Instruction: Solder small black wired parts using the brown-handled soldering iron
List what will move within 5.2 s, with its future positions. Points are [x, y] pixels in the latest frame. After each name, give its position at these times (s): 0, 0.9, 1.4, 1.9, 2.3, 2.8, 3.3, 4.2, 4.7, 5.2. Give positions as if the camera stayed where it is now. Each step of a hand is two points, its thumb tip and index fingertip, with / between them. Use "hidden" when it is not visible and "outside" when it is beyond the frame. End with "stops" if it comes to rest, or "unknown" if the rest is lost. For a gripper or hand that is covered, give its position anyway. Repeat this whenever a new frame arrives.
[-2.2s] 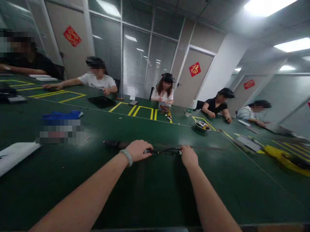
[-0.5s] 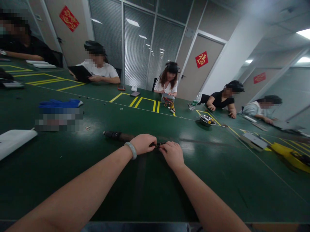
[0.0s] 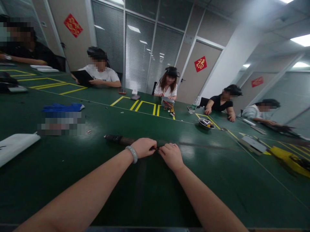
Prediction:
brown and black corded soldering iron: [129, 142] [133, 142] [203, 154] [223, 158] [221, 158] [221, 158] [221, 158] hidden hidden hidden
left hand: [154, 150]/[155, 149] [160, 156]/[156, 156] [158, 167]/[154, 166] [159, 167]/[154, 165] [160, 166]/[155, 165] stops
right hand: [160, 150]/[161, 151] [164, 148]/[164, 149] [232, 170]/[233, 173] [239, 169]/[240, 173] [162, 152]/[164, 162] stops

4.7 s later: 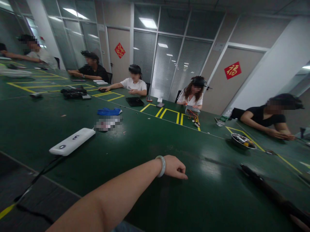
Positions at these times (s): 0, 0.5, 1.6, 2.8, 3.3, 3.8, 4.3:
brown and black corded soldering iron: hidden hidden [159, 141] [156, 148] stops
left hand: [188, 180]/[182, 177] [187, 180]/[182, 177] [180, 156]/[185, 148] [182, 161]/[185, 160] stops

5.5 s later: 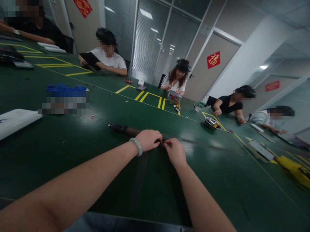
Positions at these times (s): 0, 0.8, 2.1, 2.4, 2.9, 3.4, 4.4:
brown and black corded soldering iron: [133, 132] [132, 132] [133, 132] [133, 132] [133, 132] [135, 132] [212, 154]
left hand: [160, 143]/[161, 141] [160, 143]/[161, 141] [160, 142]/[160, 141] [160, 142]/[161, 141] [160, 142]/[163, 137] [162, 161]/[157, 158] [165, 159]/[158, 156]
right hand: [166, 144]/[165, 144] [167, 144]/[166, 144] [167, 143]/[165, 144] [166, 143]/[165, 143] [165, 142]/[164, 142] [165, 142]/[165, 141] [219, 153]/[223, 148]

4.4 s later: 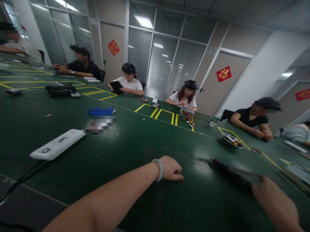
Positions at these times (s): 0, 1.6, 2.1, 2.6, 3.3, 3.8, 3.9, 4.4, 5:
brown and black corded soldering iron: [236, 178] hidden [169, 139] [155, 137] [155, 140] [153, 151] stops
left hand: [183, 179]/[175, 175] [181, 177]/[174, 174] [179, 176]/[173, 173] [179, 174]/[173, 173] [170, 155]/[171, 145] [173, 169]/[170, 158] [173, 169]/[171, 159] [176, 168]/[177, 164] [176, 169]/[178, 166]

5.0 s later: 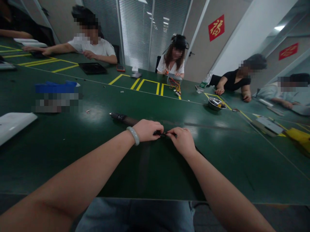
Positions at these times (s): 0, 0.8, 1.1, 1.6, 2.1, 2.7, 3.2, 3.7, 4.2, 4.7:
brown and black corded soldering iron: [133, 122] [132, 123] [132, 122] [132, 122] [132, 122] [132, 122] [133, 123] [136, 122] [178, 129] [213, 134]
left hand: [160, 136]/[161, 133] [159, 136]/[160, 134] [160, 136]/[161, 134] [161, 135]/[161, 133] [161, 136]/[160, 132] [160, 136]/[161, 130] [159, 136]/[161, 130] [161, 133]/[165, 130] [166, 143]/[163, 140] [166, 145]/[161, 143]

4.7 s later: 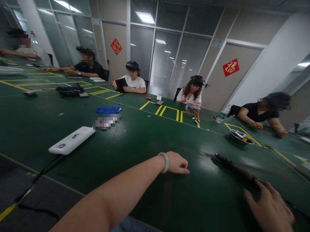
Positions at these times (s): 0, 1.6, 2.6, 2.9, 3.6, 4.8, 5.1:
brown and black corded soldering iron: [241, 173] [235, 166] [161, 136] [160, 137] [165, 145] stops
left hand: [190, 175]/[184, 171] [193, 188]/[202, 176] [182, 150]/[181, 136] [174, 147]/[175, 139] [186, 159]/[190, 151] [188, 160]/[192, 155] [191, 158]/[191, 156]
right hand: [248, 189]/[257, 179] [251, 176]/[253, 169] [191, 158]/[194, 151] [195, 159]/[195, 158] [205, 164]/[203, 163] [200, 161]/[197, 161] [199, 161]/[197, 161]

